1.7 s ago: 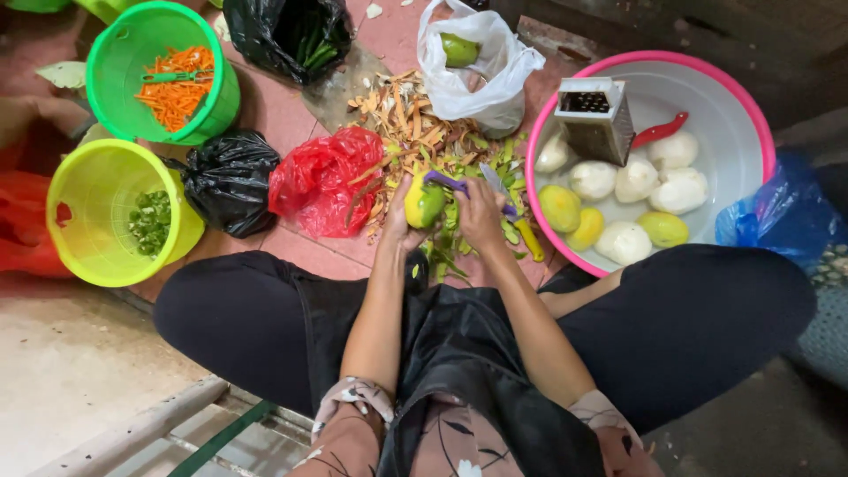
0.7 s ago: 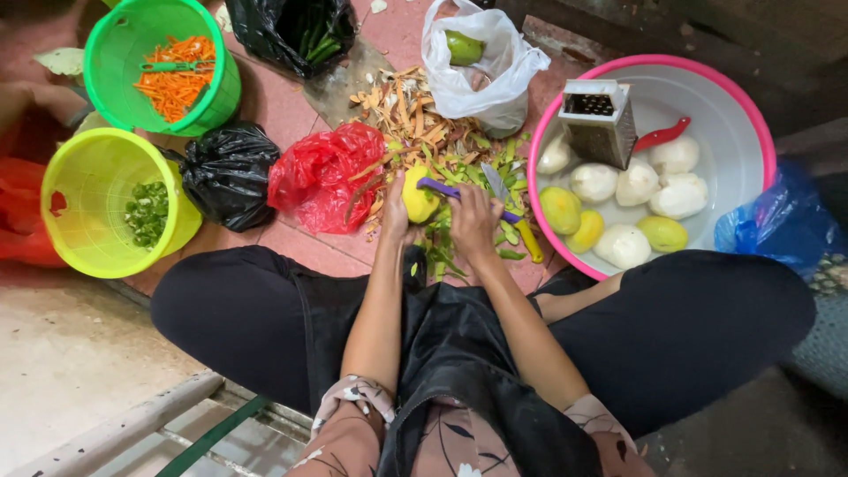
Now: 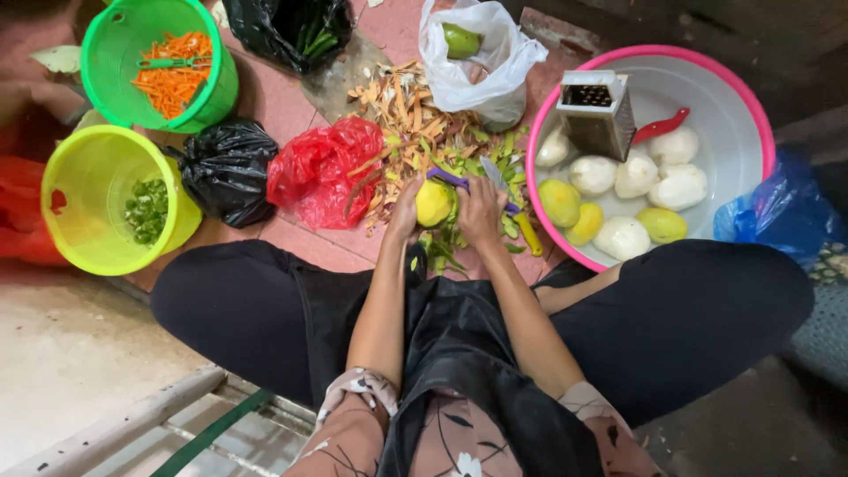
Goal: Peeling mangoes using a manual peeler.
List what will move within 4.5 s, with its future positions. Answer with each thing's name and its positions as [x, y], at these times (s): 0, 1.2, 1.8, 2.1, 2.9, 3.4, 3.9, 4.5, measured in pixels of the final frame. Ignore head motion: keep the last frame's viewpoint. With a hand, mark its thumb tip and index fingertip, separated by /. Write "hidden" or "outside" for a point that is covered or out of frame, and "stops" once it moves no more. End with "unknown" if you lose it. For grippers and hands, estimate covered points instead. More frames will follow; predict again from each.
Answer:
purple peeler: [461, 183] [441, 201] [453, 180] [464, 174] [443, 202] [447, 195] [458, 178] [458, 176]
mango: [433, 201] [417, 187] [430, 198] [429, 199] [413, 184] [419, 187] [428, 190] [433, 200]
left hand: [416, 176]/[424, 180] [393, 167]/[409, 176] [413, 170]/[421, 176] [414, 177]/[432, 180] [386, 165]/[406, 168] [397, 162]/[409, 170] [409, 167]/[420, 173] [421, 177]/[426, 180]
right hand: [457, 185]/[461, 178] [436, 206]/[442, 193] [448, 185]/[452, 173] [461, 179]/[464, 172] [439, 205]/[444, 194] [450, 196]/[448, 185] [461, 185]/[459, 174] [461, 182]/[459, 172]

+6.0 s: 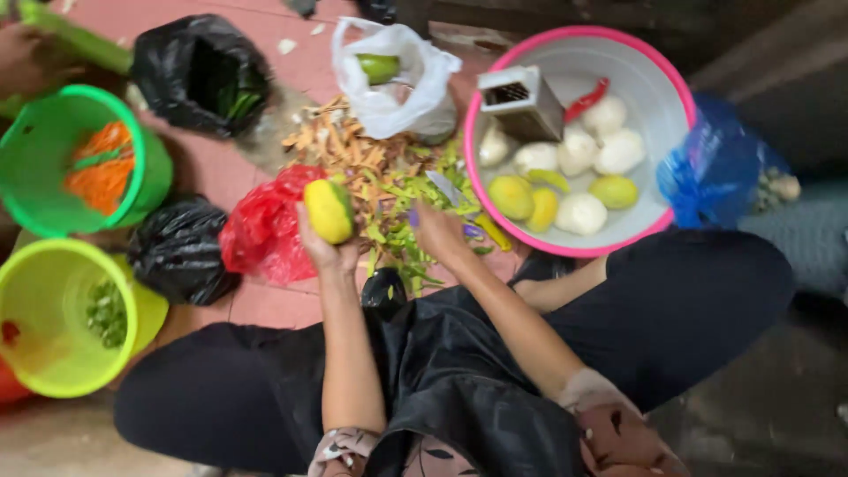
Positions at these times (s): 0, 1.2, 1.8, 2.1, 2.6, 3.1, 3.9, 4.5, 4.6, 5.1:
purple peeler: [437, 223] [488, 129] [486, 147] [491, 149] [497, 154] [418, 167] [383, 221] [383, 211] [389, 207] [394, 203]
mango: [329, 211] [327, 208] [330, 215] [326, 214] [324, 214] [340, 206] [355, 219] [371, 227] [364, 227] [380, 237]
left hand: [293, 199]/[327, 185] [292, 204]/[322, 191] [295, 211]/[321, 199] [294, 212]/[321, 201] [290, 210]/[317, 199] [302, 204]/[328, 191] [325, 205]/[344, 205] [344, 207]/[351, 211] [339, 209]/[348, 211] [364, 224]/[377, 225]
right hand: [417, 229]/[420, 212] [486, 147]/[487, 142] [472, 155]/[487, 151] [482, 160]/[493, 158] [491, 161]/[501, 159] [398, 182]/[423, 160] [383, 225]/[384, 211] [383, 217]/[385, 205] [390, 210]/[391, 199] [394, 207]/[395, 198]

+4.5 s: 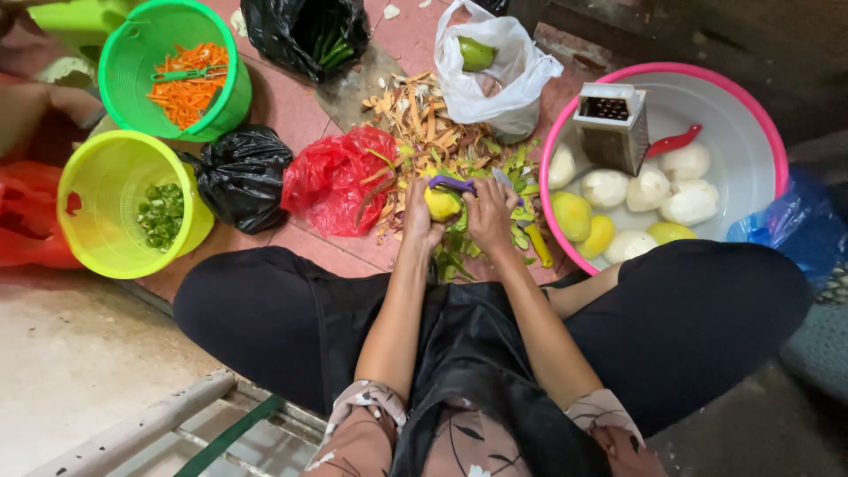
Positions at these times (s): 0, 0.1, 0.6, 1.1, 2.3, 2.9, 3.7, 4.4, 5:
purple peeler: [464, 187] [470, 185] [471, 185] [448, 201] [486, 174] [461, 195] [463, 181] stops
mango: [443, 200] [438, 198] [448, 212] [420, 193] [421, 184] [426, 191] [440, 202] [417, 188] [430, 201]
left hand: [425, 174]/[428, 180] [421, 174]/[426, 179] [438, 195]/[448, 200] [395, 172]/[418, 176] [389, 168]/[418, 165] [409, 172]/[424, 178] [428, 180]/[430, 183] [394, 167]/[423, 171] [415, 183]/[430, 187]
right hand: [463, 192]/[466, 182] [471, 188]/[473, 178] [471, 188]/[472, 180] [446, 207]/[451, 194] [487, 181]/[484, 180] [458, 201]/[464, 187] [460, 185]/[467, 180] stops

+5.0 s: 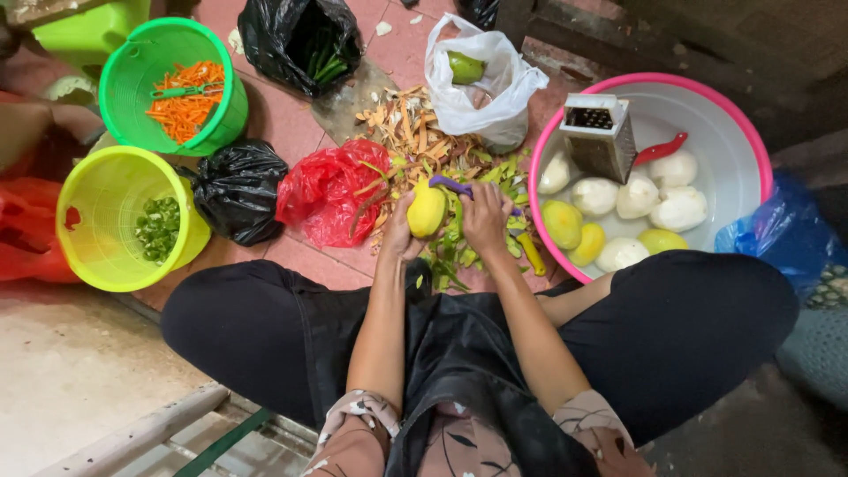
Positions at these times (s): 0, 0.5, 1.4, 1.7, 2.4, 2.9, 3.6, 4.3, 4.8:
purple peeler: [462, 189] [463, 189] [456, 194] [482, 182] [492, 210] [495, 209] [498, 209] [492, 236] [486, 236]
mango: [425, 209] [412, 191] [425, 205] [434, 212] [426, 190] [619, 253] stops
white plastic bag: [481, 87] [481, 87] [481, 87] [481, 87] [481, 87] [481, 87] [481, 87] [482, 58] [492, 100]
left hand: [410, 192]/[425, 195] [384, 175]/[410, 173] [412, 185]/[421, 191] [424, 194]/[431, 188] [404, 173]/[422, 175] [574, 224]/[572, 197] [436, 262]/[432, 263] [469, 112]/[474, 104] [514, 165]/[516, 162]
right hand: [461, 191]/[464, 185] [460, 191]/[464, 183] [453, 198]/[456, 188] [482, 185]/[486, 180] [486, 212]/[493, 211] [498, 236]/[503, 233] [488, 216]/[497, 213] [491, 245]/[502, 228] [480, 240]/[489, 229]

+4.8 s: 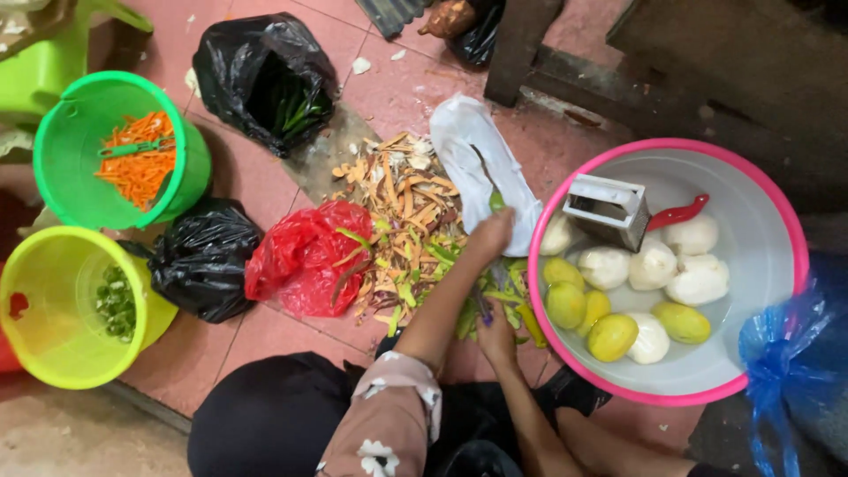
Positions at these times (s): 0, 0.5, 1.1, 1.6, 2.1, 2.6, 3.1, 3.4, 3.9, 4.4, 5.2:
purple peeler: [484, 310] hidden hidden [540, 286] [553, 284] [502, 284] [503, 269] [482, 316] [481, 328] [487, 327] [478, 322]
mango: hidden hidden [468, 170] [563, 179] [475, 240] [466, 277] [465, 290] [439, 311] [452, 323] [451, 333] [452, 341]
left hand: [510, 227]/[513, 221] [507, 189]/[499, 179] [464, 176]/[475, 147] [586, 156]/[548, 158] [449, 214]/[465, 218] [441, 247]/[454, 253] [443, 264]/[453, 265] [409, 285]/[428, 285] [427, 294]/[431, 296] [437, 303]/[436, 302] [435, 310]/[438, 311]
right hand: [477, 316]/[485, 300] [470, 311]/[479, 294] [468, 314]/[484, 298] [536, 300]/[543, 293] [549, 296]/[554, 285] [496, 289]/[502, 278] [502, 282]/[511, 273] [477, 322]/[482, 308] [475, 334]/[481, 319] stops

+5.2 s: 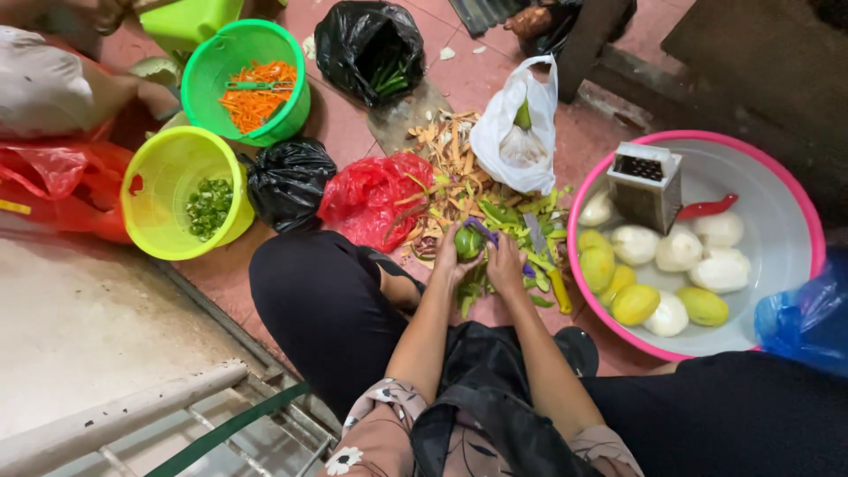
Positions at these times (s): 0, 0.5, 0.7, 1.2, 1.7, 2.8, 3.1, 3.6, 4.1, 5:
purple peeler: [492, 238] [515, 232] [522, 228] [501, 216] [516, 232] [504, 224] [506, 221] [499, 221] [518, 220] [504, 220]
mango: [468, 242] [478, 240] [471, 227] [464, 231] [451, 208] [472, 232] [457, 216] [467, 234] [461, 224] [457, 232]
left hand: [459, 216]/[460, 226] [474, 221]/[469, 223] [459, 209]/[473, 214] [459, 217]/[464, 209] [430, 195]/[455, 201] [466, 212]/[471, 222] [445, 195]/[455, 207] [458, 215]/[466, 224] [442, 200]/[463, 199] [449, 212]/[459, 218]
right hand: [489, 242]/[493, 234] [512, 234]/[517, 229] [516, 229]/[520, 226] [498, 219]/[502, 210] [514, 234]/[519, 229] [501, 228]/[506, 220] [502, 222]/[508, 216] [495, 221]/[499, 214] [514, 223]/[518, 218] [501, 222]/[501, 214]

